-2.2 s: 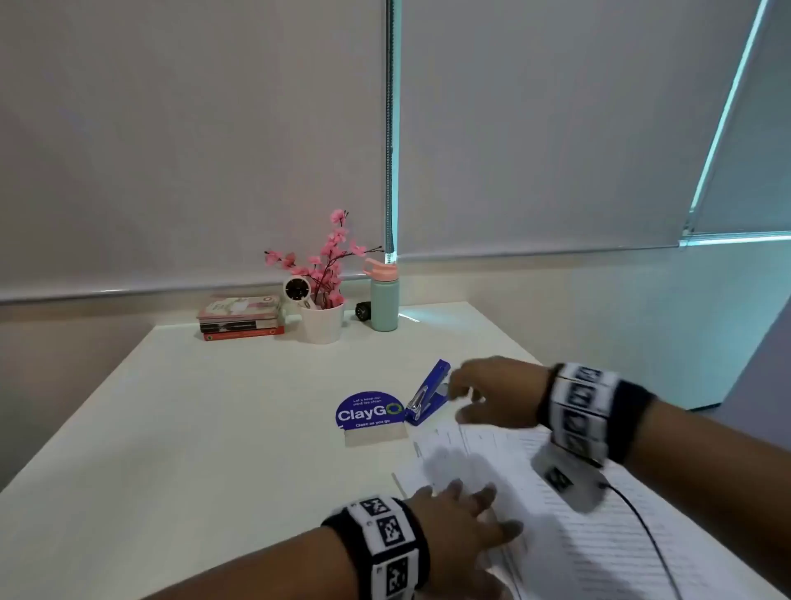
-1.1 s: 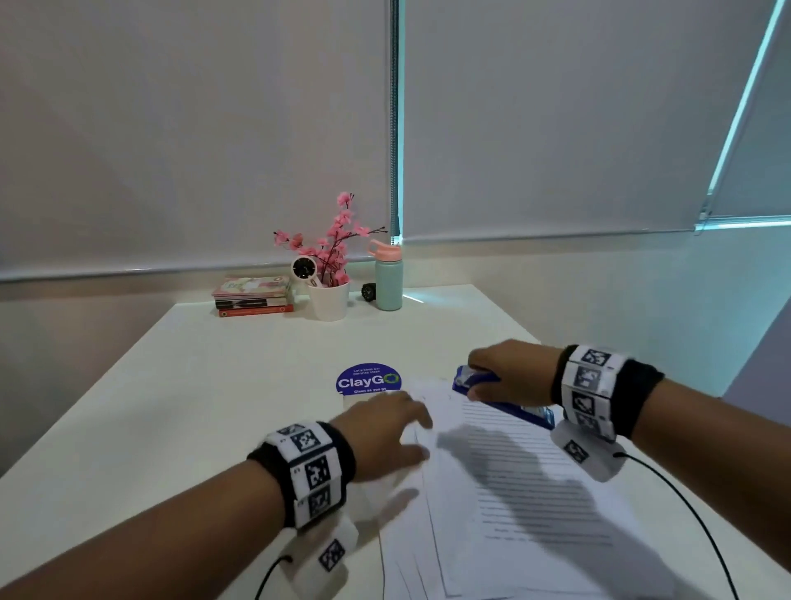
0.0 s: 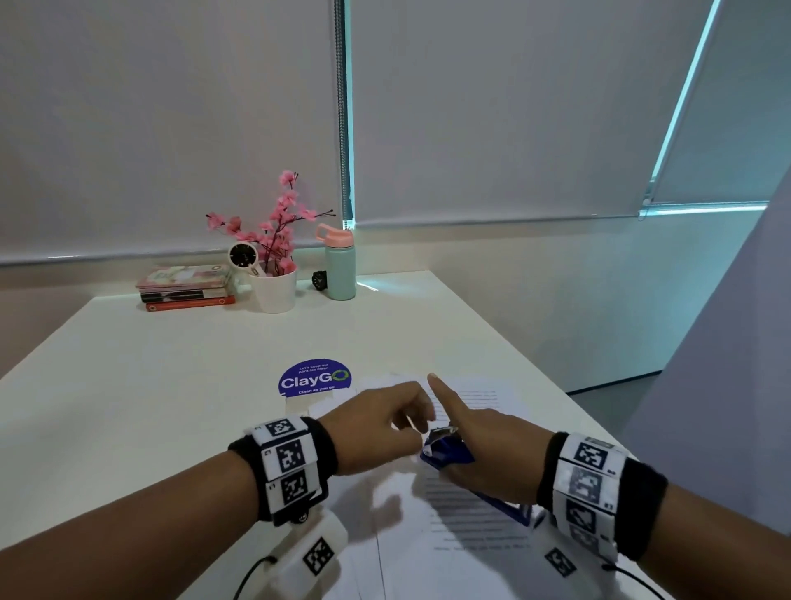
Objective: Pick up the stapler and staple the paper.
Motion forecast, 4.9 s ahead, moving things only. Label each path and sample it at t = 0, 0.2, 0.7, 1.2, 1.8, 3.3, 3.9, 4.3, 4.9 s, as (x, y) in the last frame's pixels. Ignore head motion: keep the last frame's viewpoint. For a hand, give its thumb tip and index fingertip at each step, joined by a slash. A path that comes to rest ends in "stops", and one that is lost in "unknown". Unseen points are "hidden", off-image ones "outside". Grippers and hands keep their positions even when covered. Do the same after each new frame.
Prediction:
blue stapler: (470, 470) (453, 448) (501, 469) (475, 457) (466, 462) (468, 445) (484, 479) hidden hidden
set of printed text pages: (476, 513) (476, 513) (465, 488) (473, 502) (465, 510) (472, 512) (434, 518) (415, 535) (412, 538)
left hand: (417, 438)/(432, 424) (444, 448)/(440, 433) (398, 486)/(385, 456) (408, 489)/(415, 436) (407, 495)/(417, 440) (405, 484)/(424, 440) (363, 476)/(378, 441) (374, 492)/(384, 432) (372, 492)/(381, 435)
right hand: (439, 467)/(433, 367) (433, 459)/(429, 364) (468, 432)/(439, 388) (444, 431)/(424, 419) (431, 426)/(413, 417) (423, 408)/(388, 382) (448, 457)/(417, 444) (420, 463)/(384, 461) (413, 476)/(367, 453)

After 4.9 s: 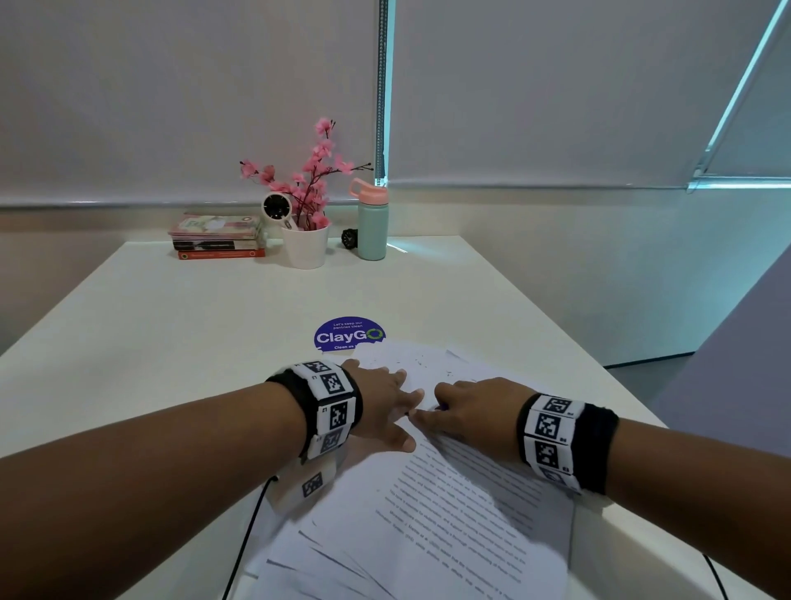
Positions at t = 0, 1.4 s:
set of printed text pages: (460, 489) (462, 470)
left hand: (414, 444)/(421, 391) (418, 392)/(414, 402)
right hand: (454, 432)/(409, 407) (449, 409)/(414, 367)

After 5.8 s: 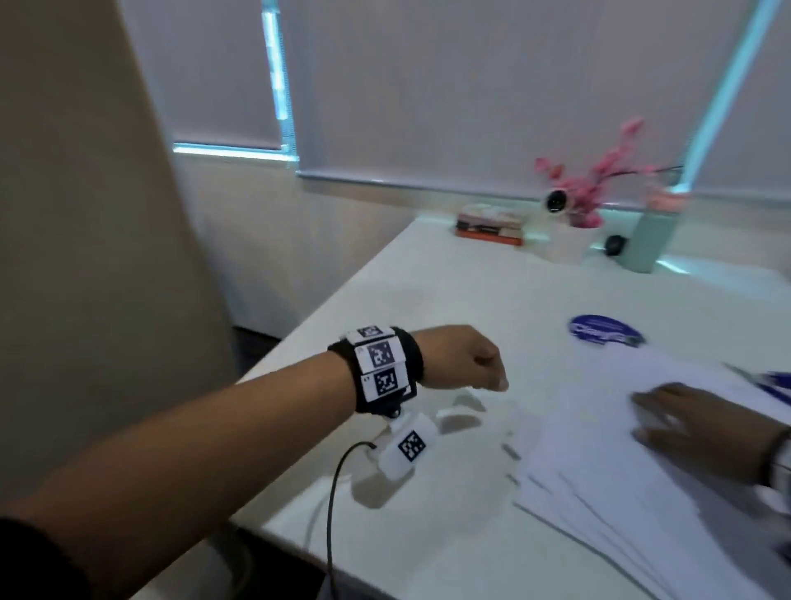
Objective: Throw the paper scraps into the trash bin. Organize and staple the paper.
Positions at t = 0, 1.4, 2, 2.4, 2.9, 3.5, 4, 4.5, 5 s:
blue stapler: (774, 385) (774, 385) (774, 385) (774, 385) (774, 385) (774, 385) (774, 385) outside outside
set of printed text pages: (680, 476) (750, 504) (730, 461) (734, 352) (760, 298) (778, 297) (723, 310) (646, 404) (691, 420)

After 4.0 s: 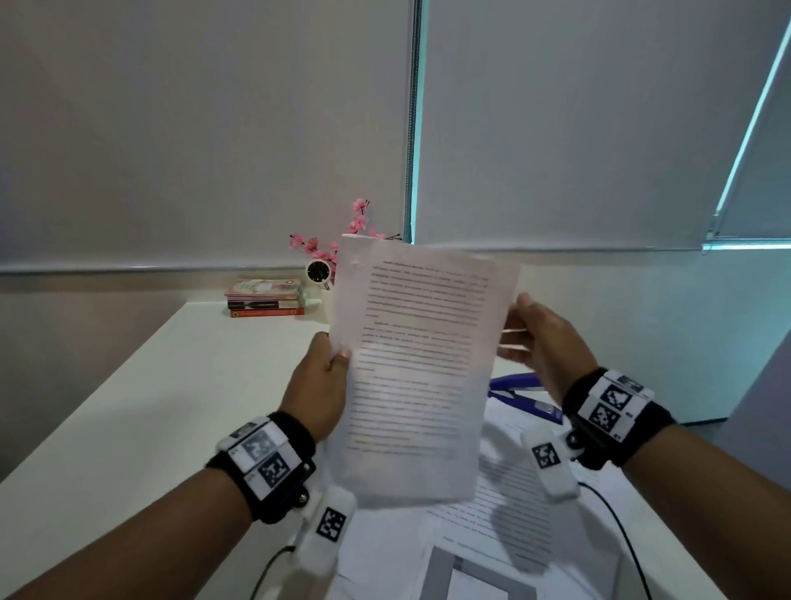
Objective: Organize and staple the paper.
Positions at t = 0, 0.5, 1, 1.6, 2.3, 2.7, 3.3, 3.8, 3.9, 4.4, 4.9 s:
blue stapler: (522, 396) (494, 389) (485, 318) (461, 332) (479, 392) (478, 403) (552, 429) (528, 480) (522, 482) (495, 485) (485, 475)
set of printed text pages: (415, 371) (388, 476) (419, 480) (437, 503) (253, 466) (214, 478) (210, 456) stops
paper stack with printed picture: (494, 520) (494, 520) (494, 520) (494, 520) (494, 520) (494, 520) (494, 520) (523, 524) (520, 521) (501, 526) (500, 526)
left hand: (344, 342)/(338, 356) (334, 421)/(316, 430) (372, 422)/(360, 436) (387, 431)/(377, 443) (187, 420)/(185, 420) (206, 476)/(174, 435) (437, 497)/(432, 450) (463, 519)/(435, 464) (461, 524)/(438, 463) (457, 524)/(449, 465) (460, 528)/(465, 473)
right hand: (513, 299)/(494, 315) (504, 387)/(510, 381) (490, 295)/(491, 292) (466, 287)/(466, 324) (447, 356)/(468, 377) (455, 384)/(458, 356) (521, 404)/(506, 383) (491, 458)/(469, 438) (479, 458)/(458, 440) (453, 453)/(435, 435) (438, 437)/(411, 407)

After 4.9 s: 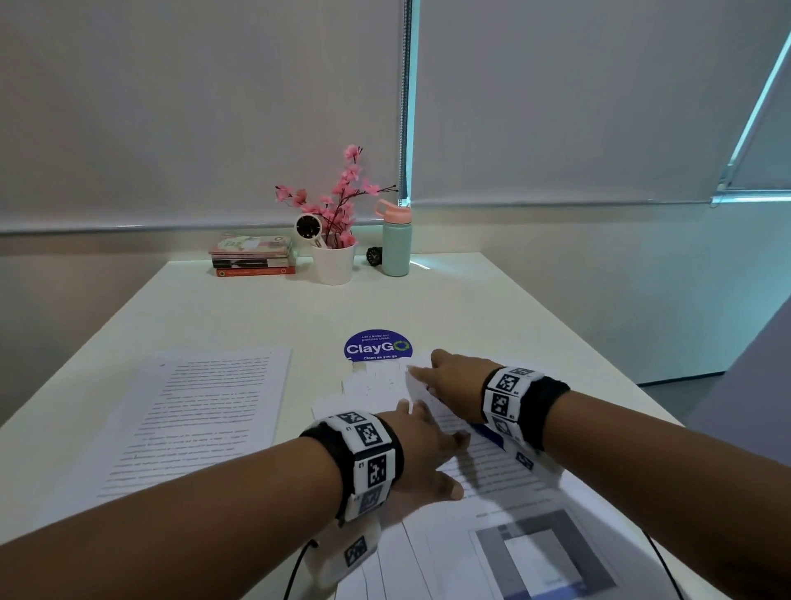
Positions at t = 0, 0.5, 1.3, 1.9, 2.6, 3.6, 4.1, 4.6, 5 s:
blue stapler: (487, 433) (513, 422) (473, 459) (474, 457) (518, 440) hidden hidden hidden hidden
paper stack with printed picture: (509, 489) (498, 474) (492, 481) (488, 481) (486, 479) (481, 492) stops
left hand: (461, 486)/(466, 432) (441, 457)/(419, 418) (425, 481)/(426, 429) (424, 478)/(433, 420) (417, 476)/(438, 419) unknown
right hand: (438, 396)/(409, 366) (473, 386)/(449, 369) (466, 445)/(423, 450) (465, 442)/(424, 450) (481, 409)/(443, 403) (472, 432)/(433, 422) (476, 435)/(432, 422) (482, 437)/(435, 424) (476, 449)/(434, 449)

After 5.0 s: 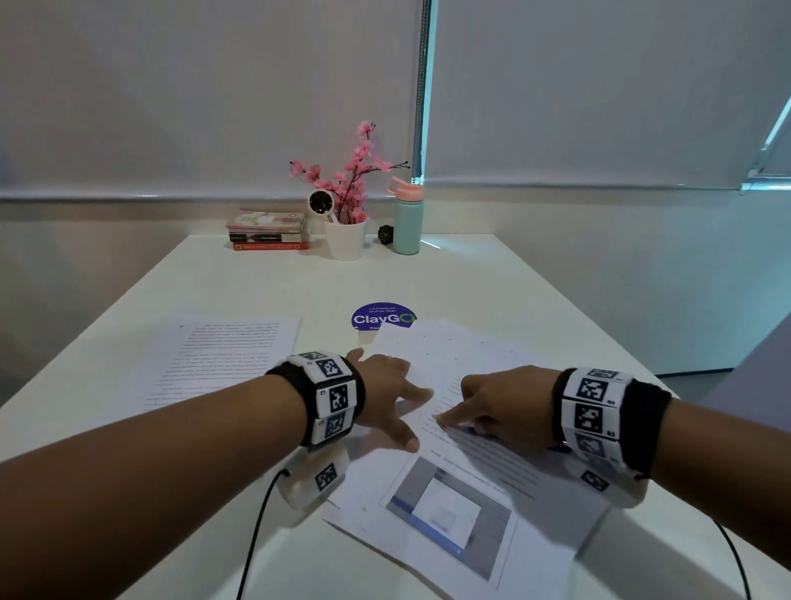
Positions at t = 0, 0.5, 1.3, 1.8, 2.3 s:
blue stapler: hidden hidden (447, 392) (463, 371) (523, 334)
left hand: (418, 448)/(429, 391) (419, 450)/(427, 396) (427, 387)/(413, 381) (405, 368)/(394, 379) (407, 405)/(398, 406)
right hand: (470, 415)/(430, 414) (449, 429)/(410, 410) (445, 392)/(417, 350) (470, 371)/(458, 366) (510, 321)/(511, 321)

